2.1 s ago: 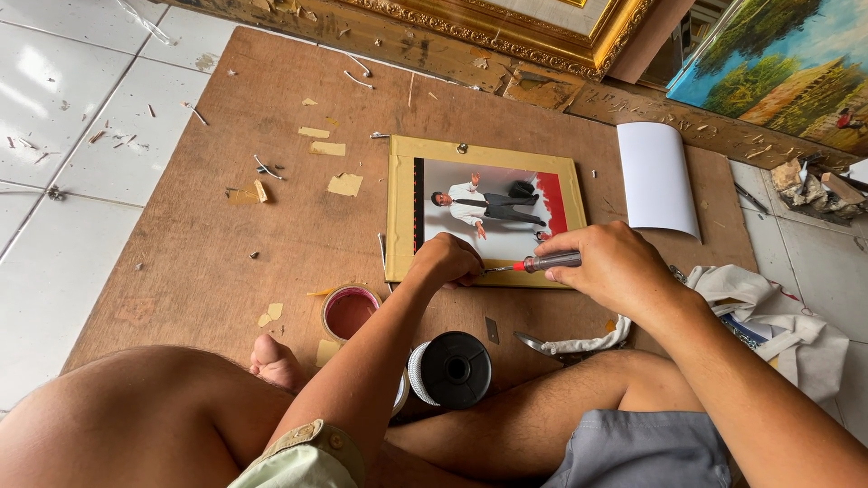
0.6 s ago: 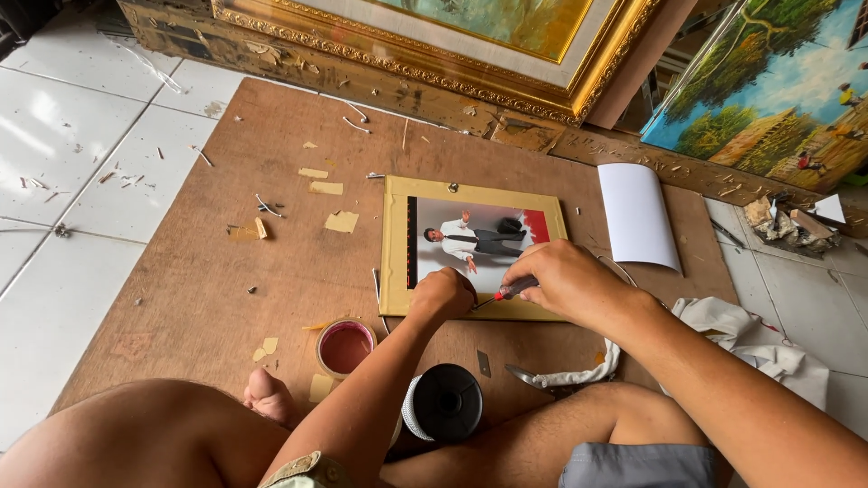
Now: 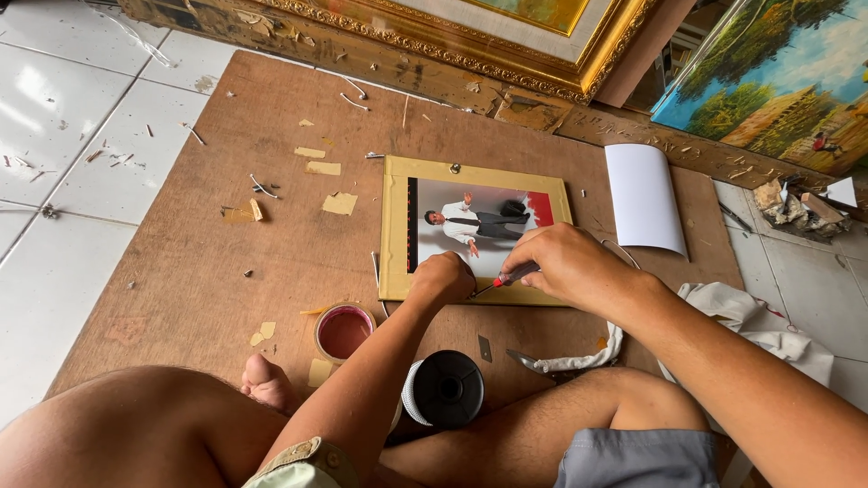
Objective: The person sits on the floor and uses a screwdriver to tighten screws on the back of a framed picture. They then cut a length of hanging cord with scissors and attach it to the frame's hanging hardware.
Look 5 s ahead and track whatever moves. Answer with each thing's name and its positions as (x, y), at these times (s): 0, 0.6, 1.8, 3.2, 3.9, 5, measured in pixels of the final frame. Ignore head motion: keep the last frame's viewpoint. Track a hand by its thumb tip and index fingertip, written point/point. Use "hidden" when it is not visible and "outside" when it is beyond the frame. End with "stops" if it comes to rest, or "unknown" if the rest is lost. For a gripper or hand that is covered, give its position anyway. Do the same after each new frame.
right hand: (524, 281)/(508, 279) (498, 267)/(501, 273) (499, 265)/(522, 250) (515, 266)/(534, 270) (546, 287)/(506, 291) (523, 262)/(513, 259)

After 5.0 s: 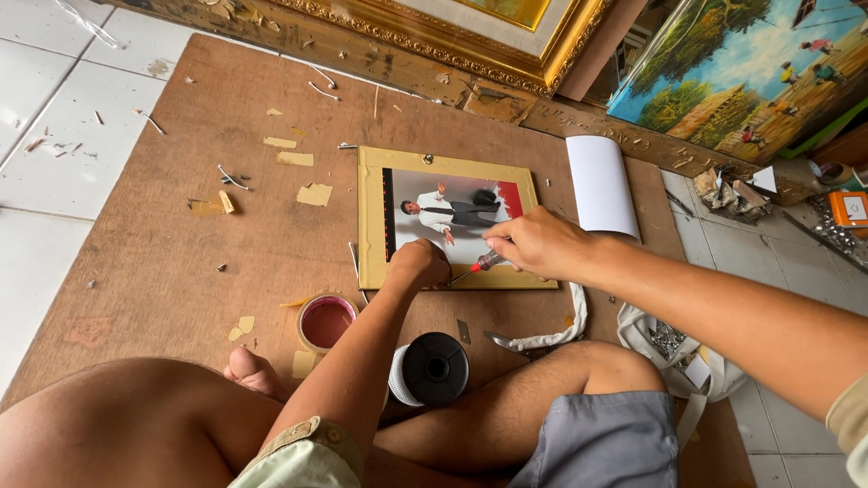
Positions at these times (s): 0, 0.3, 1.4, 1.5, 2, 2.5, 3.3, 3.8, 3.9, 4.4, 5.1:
right hand: (497, 245)/(487, 243) (504, 263)/(481, 262) (498, 264)/(478, 272) (476, 269)/(471, 268) (477, 259)/(476, 263) (490, 249)/(486, 254) (505, 269)/(478, 269) (497, 268)/(474, 275) (483, 253)/(474, 258) (481, 258)/(471, 264) (472, 268)/(482, 232)

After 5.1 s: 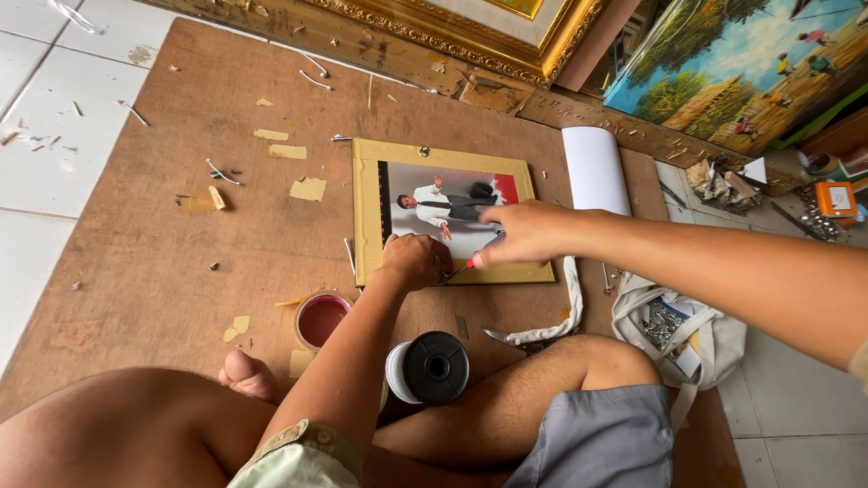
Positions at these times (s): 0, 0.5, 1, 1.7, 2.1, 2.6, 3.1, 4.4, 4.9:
right hand: (473, 265)/(482, 227) (501, 270)/(469, 233) (486, 255)/(485, 259) (509, 260)/(478, 265) (507, 268)/(475, 241) (489, 232)/(492, 247) (496, 253)/(492, 246) (500, 247)/(497, 242) (505, 256)/(511, 253)

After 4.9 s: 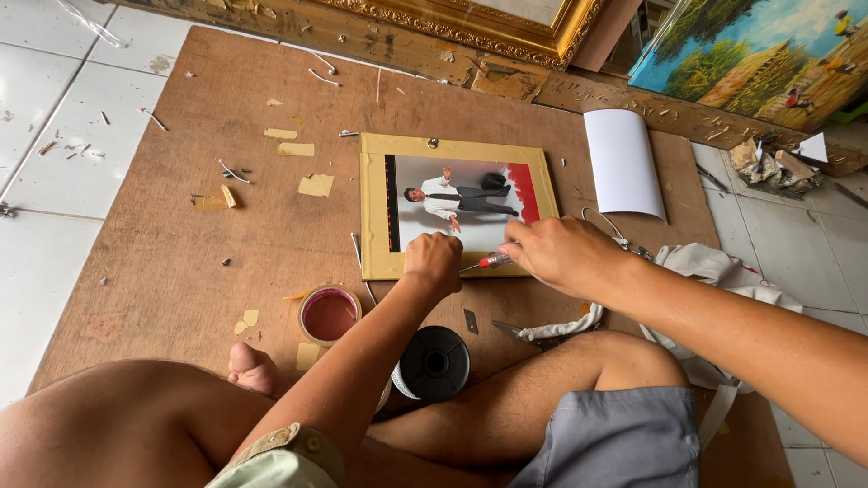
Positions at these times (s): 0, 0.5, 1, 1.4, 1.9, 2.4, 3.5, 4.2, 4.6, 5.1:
screwdriver with dark handle and red collar: (492, 260) (496, 263) (496, 263) (488, 255) (491, 261) (491, 251) (573, 193) (487, 244) (511, 248) (512, 246)
small metal frame hanger with screw: hidden hidden hidden hidden hidden (455, 270) (444, 244) (437, 252) (471, 259) hidden
left hand: (454, 285)/(448, 261) (450, 282)/(454, 267) (452, 281)/(451, 268) (449, 280)/(455, 270) (450, 281)/(457, 269) (456, 281)/(458, 270) (446, 248)/(440, 243) (437, 258)/(433, 248) (466, 268)/(469, 259) (465, 260)/(467, 254)
right hand: (505, 248)/(513, 245) (516, 249)/(528, 260) (516, 270)/(508, 256) (510, 257)/(495, 248) (492, 255)/(495, 233) (505, 257)/(496, 241) (581, 214)/(576, 215) (470, 280)/(488, 270) (478, 258)/(481, 252) (516, 282)/(518, 248)

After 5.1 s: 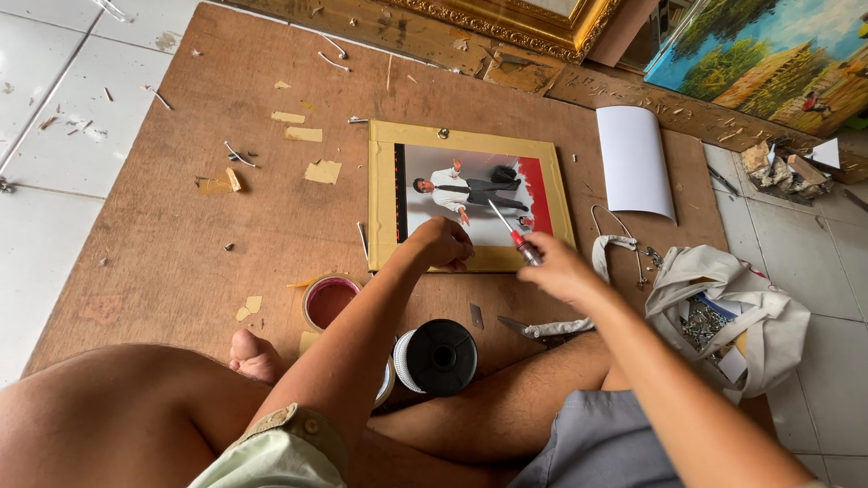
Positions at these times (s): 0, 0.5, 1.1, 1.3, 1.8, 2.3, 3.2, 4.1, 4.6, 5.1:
screwdriver with dark handle and red collar: (519, 241) (524, 266) (516, 261) (514, 260) (506, 252) (507, 252) (502, 260) (497, 254) (504, 254) (507, 261)
right hand: (522, 279)/(525, 244) (547, 279)/(536, 260) (539, 276)/(526, 258) (538, 272)/(523, 254) (537, 253)/(519, 242) (539, 251)/(520, 243) (527, 263)/(507, 261) (517, 255)/(500, 254) (503, 228)/(527, 224) (513, 248)/(521, 254)

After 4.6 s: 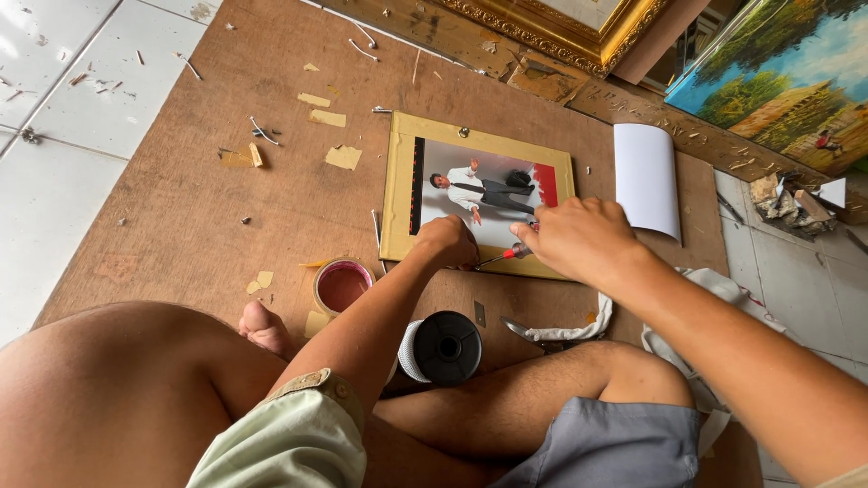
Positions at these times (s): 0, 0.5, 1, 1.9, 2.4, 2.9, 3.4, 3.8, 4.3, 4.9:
right hand: (518, 226)/(540, 225) (525, 247)/(531, 254) (529, 247)/(519, 241) (557, 235)/(532, 229) (535, 247)/(518, 223) (539, 239)/(531, 215) (532, 226)/(530, 211) (534, 227)/(533, 241) (531, 221)/(537, 237) (542, 250)/(532, 214)

